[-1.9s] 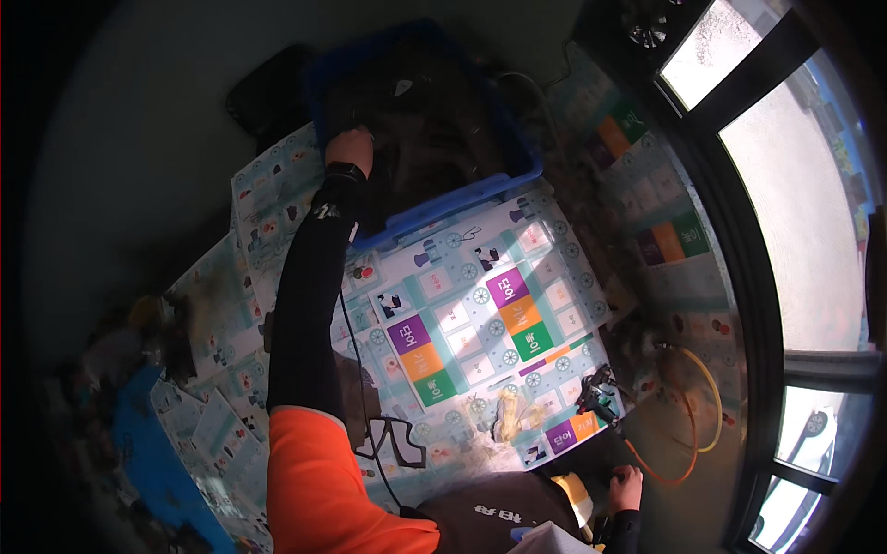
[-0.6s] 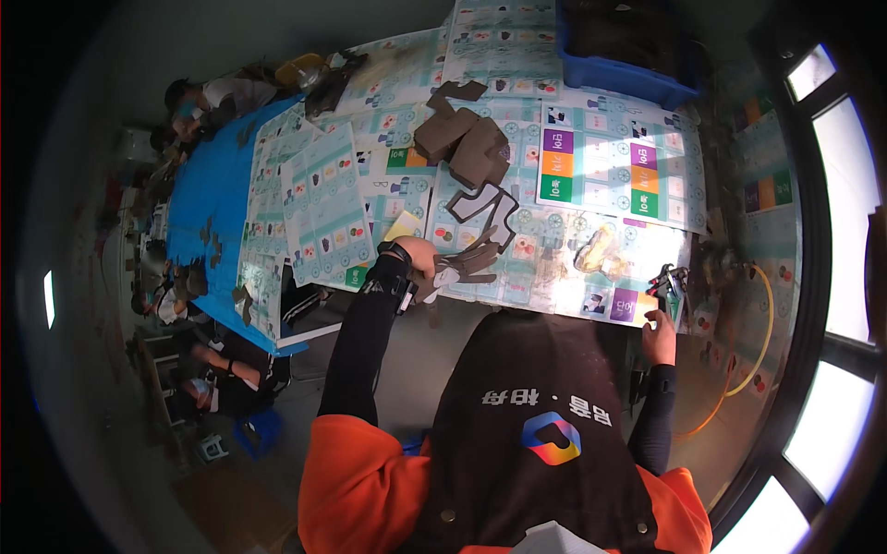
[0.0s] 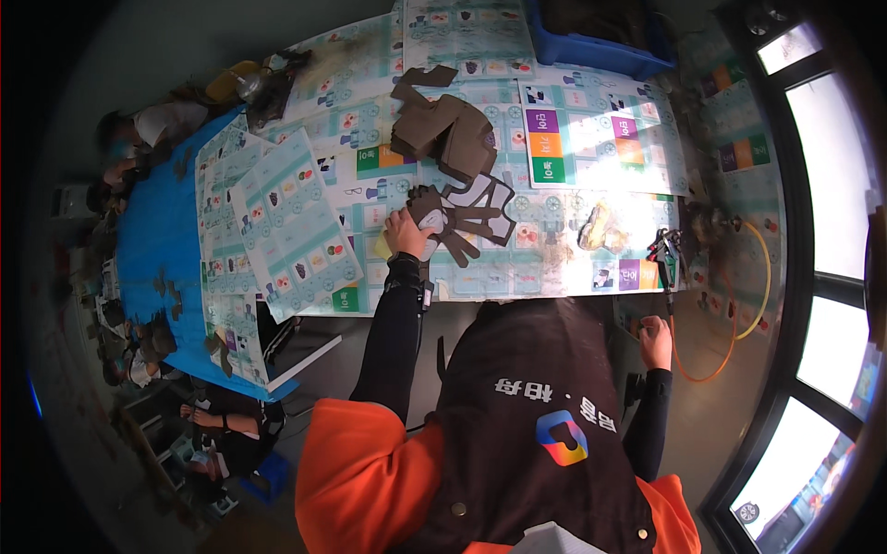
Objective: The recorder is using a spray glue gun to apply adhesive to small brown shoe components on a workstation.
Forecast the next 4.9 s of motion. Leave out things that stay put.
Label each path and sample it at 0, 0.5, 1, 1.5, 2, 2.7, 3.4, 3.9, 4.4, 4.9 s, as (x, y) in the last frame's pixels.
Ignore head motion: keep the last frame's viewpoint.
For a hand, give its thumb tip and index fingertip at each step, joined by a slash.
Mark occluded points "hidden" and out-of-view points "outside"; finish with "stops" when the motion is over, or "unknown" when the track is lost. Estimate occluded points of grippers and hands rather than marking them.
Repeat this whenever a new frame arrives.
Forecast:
yellow card: (383, 245) (383, 245) (383, 245) (383, 245) (383, 245) (377, 254) (470, 267) (538, 288) (572, 242) hidden
brown Y-shaped shoe piece: hidden hidden (544, 266) (551, 226) stops
left hand: (430, 229)/(407, 208) (427, 222)/(414, 209) (550, 264)/(547, 246) (476, 260)/(463, 254) (393, 254)/(370, 264) (364, 258)/(365, 259) (470, 296)/(451, 266) (520, 282)/(519, 285) (564, 255)/(559, 243) (612, 227)/(622, 214)
right hand: (647, 328)/(647, 322) (661, 305)/(661, 298) (664, 274)/(677, 255) (657, 261)/(675, 243) (667, 273)/(673, 254) (657, 262)/(659, 240) (664, 271)/(666, 253) (667, 272)/(671, 252) (669, 276)/(674, 258) (678, 282)/(681, 266)

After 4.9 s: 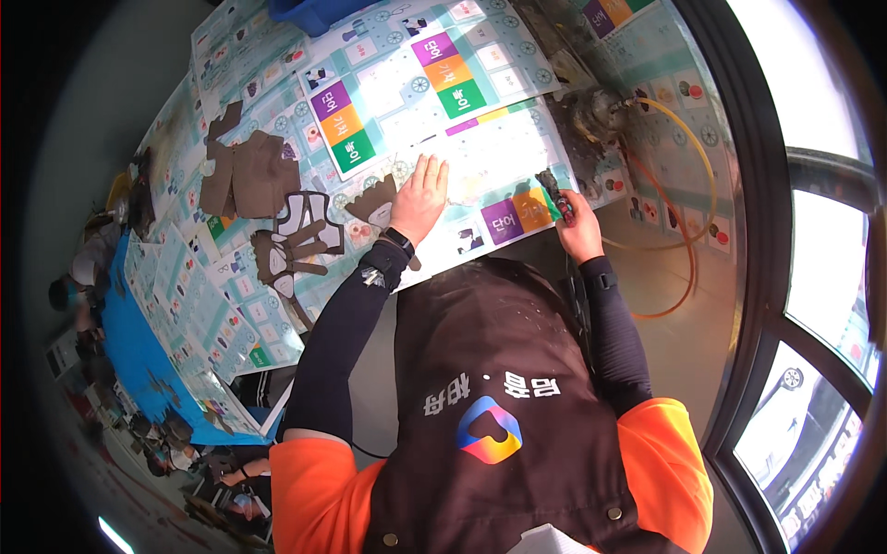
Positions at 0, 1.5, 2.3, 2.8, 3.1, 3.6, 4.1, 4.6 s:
black spray glue gun: (554, 193) (467, 205) (429, 224) (410, 239) (407, 236) (407, 240) (404, 238) (399, 238)
left hand: (435, 187)/(443, 165) (394, 270)/(395, 264) (396, 267)/(397, 269) stops
right hand: (565, 215)/(563, 192) (481, 222)/(474, 210) (442, 244)/(436, 222) (424, 249)/(418, 234) (422, 243)/(413, 231) (424, 248)/(417, 237) (421, 244)/(413, 232) (415, 244)/(408, 231)

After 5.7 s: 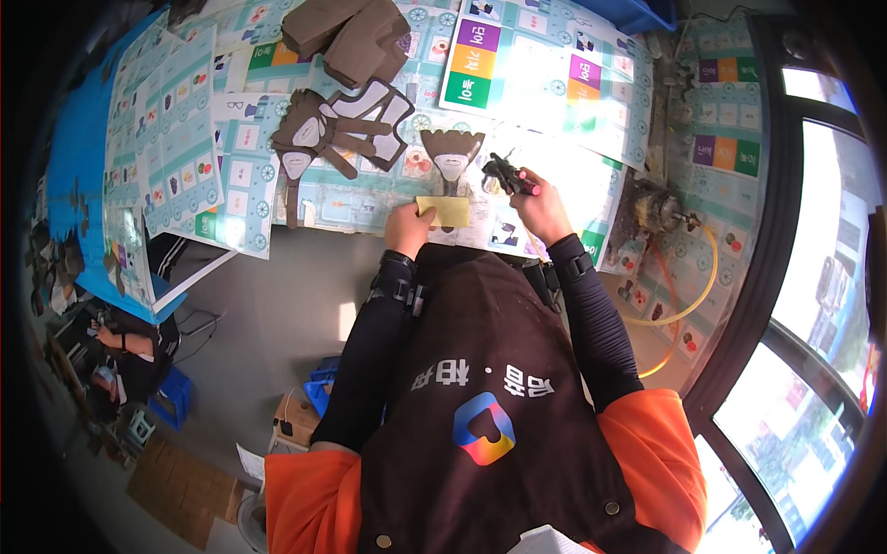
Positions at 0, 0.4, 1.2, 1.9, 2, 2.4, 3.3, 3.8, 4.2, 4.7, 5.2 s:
black spray glue gun: (506, 175) (517, 164) (498, 185) (470, 159) (467, 149) (469, 157) (470, 168) (476, 178) (503, 185) (596, 212) (606, 224)
yellow card: (443, 211) (444, 210) (445, 211) (446, 211) (446, 211) (445, 210) (445, 211) (445, 210) (438, 215) (351, 205) (351, 205)
brown Y-shaped shoe piece: (452, 158) (452, 158) (452, 158) (452, 158) (452, 158) (452, 158) (452, 158) (452, 158) (452, 158) (452, 158) (463, 195)
left hand: (436, 210)/(432, 218) (436, 210)/(431, 218) (435, 210)/(432, 218) (434, 210)/(430, 217) (434, 210)/(431, 217) (434, 210)/(430, 216) (435, 210)/(432, 218) (434, 210)/(432, 218) (426, 218)/(422, 222) (458, 221)/(435, 216) (470, 228)/(461, 225)
right hand: (520, 197)/(522, 185) (524, 188)/(523, 173) (510, 206)/(507, 190) (485, 174)/(482, 155) (482, 166)/(480, 147) (488, 169)/(480, 155) (492, 180)/(484, 169) (496, 193)/(489, 172) (519, 206)/(510, 189) (596, 234)/(591, 220) (601, 243)/(600, 220)

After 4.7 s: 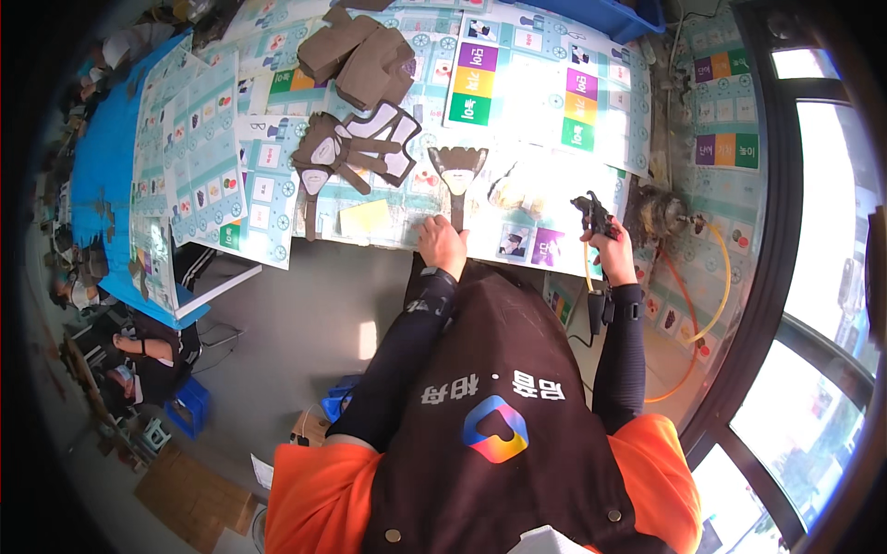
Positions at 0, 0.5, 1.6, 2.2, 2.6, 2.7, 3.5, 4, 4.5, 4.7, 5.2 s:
black spray glue gun: (595, 216) (607, 228) (580, 209) (578, 196) (593, 218) (594, 227) (604, 218) (592, 229) (575, 211) (563, 203) (510, 173)
yellow card: (366, 217) (366, 217) (366, 217) (366, 217) (366, 217) (366, 217) (366, 217) (366, 217) (379, 215) (429, 209) (453, 186)
brown Y-shaped shoe piece: (457, 173) (463, 204) (99, 115) hidden hidden hidden hidden hidden hidden hidden hidden
left hand: (465, 233)/(443, 228) (470, 233)/(462, 231) (117, 179)/(124, 178) (295, 290)/(304, 291) (349, 215)/(341, 223) (354, 184)/(342, 201) (449, 129)/(457, 137) (406, 218)/(396, 221) (377, 222)/(375, 220) (417, 213)/(420, 210) (442, 186)/(440, 189)
right hand: (596, 237)/(591, 224) (603, 247)/(601, 225) (572, 240)/(569, 234) (569, 214)/(574, 198) (592, 242)/(589, 226) (594, 253)/(590, 236) (601, 244)/(599, 225) (589, 253)/(588, 235) (576, 237)/(574, 218) (566, 231)/(562, 212) (517, 195)/(519, 178)

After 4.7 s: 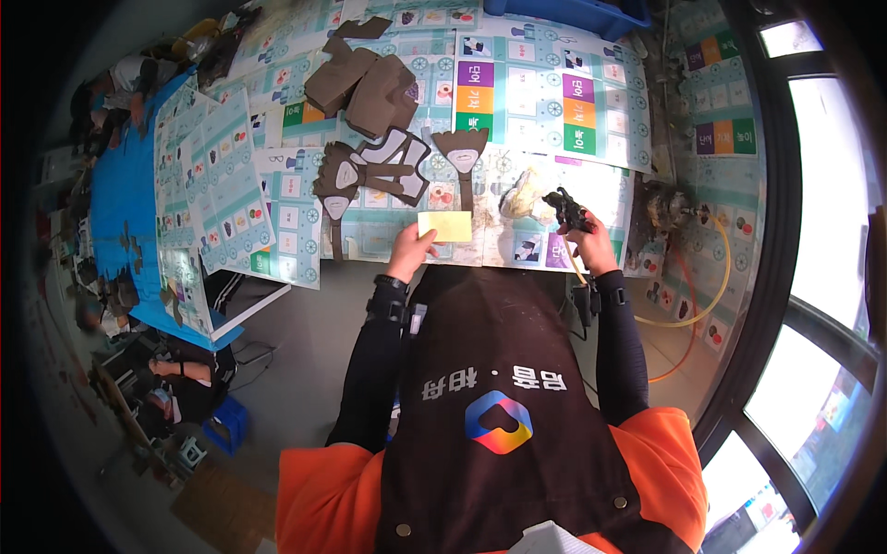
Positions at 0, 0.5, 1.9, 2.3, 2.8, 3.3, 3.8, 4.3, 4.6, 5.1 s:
black spray glue gun: (567, 211) (516, 187) (518, 185) (501, 180) (490, 177) (493, 178) (489, 178) (488, 177) (500, 165) (501, 164)
yellow card: (445, 226) (465, 201) stops
left hand: (435, 230)/(437, 227) (455, 203)/(454, 205) (456, 201)/(447, 204) stops
right hand: (572, 236)/(567, 219) (524, 207)/(524, 191) (529, 208)/(526, 188) (512, 198)/(512, 177) (505, 190)/(501, 178) (505, 187)/(498, 174) (503, 191)/(495, 177) (505, 189)/(499, 174) (510, 181)/(505, 167) (515, 177)/(512, 165)

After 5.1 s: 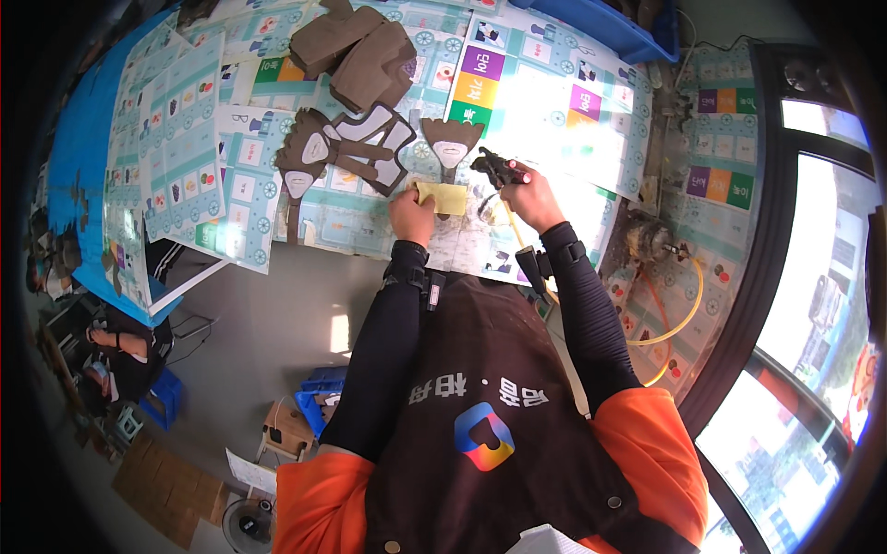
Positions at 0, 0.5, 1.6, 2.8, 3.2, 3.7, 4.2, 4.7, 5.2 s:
black spray glue gun: (496, 168) (514, 153) (514, 160) (467, 135) (469, 138) (472, 144) (474, 152) (480, 177) (569, 203)
yellow card: (442, 198) (442, 198) (442, 198) (442, 197) (441, 198) (442, 198) (441, 198) (441, 198) (368, 224)
left hand: (434, 198)/(423, 201) (434, 198)/(423, 201) (434, 199)/(423, 201) (433, 197)/(421, 202) (433, 197)/(421, 202) (433, 197)/(421, 200) (433, 198)/(421, 201) (433, 197)/(422, 200) (370, 224)/(349, 223)
right hand: (510, 185)/(507, 171) (517, 173)/(515, 162) (519, 180)/(519, 168) (477, 155)/(476, 136) (482, 154)/(478, 136) (490, 162)/(483, 146) (495, 168)/(487, 150) (496, 187)/(489, 169) (567, 227)/(569, 215)

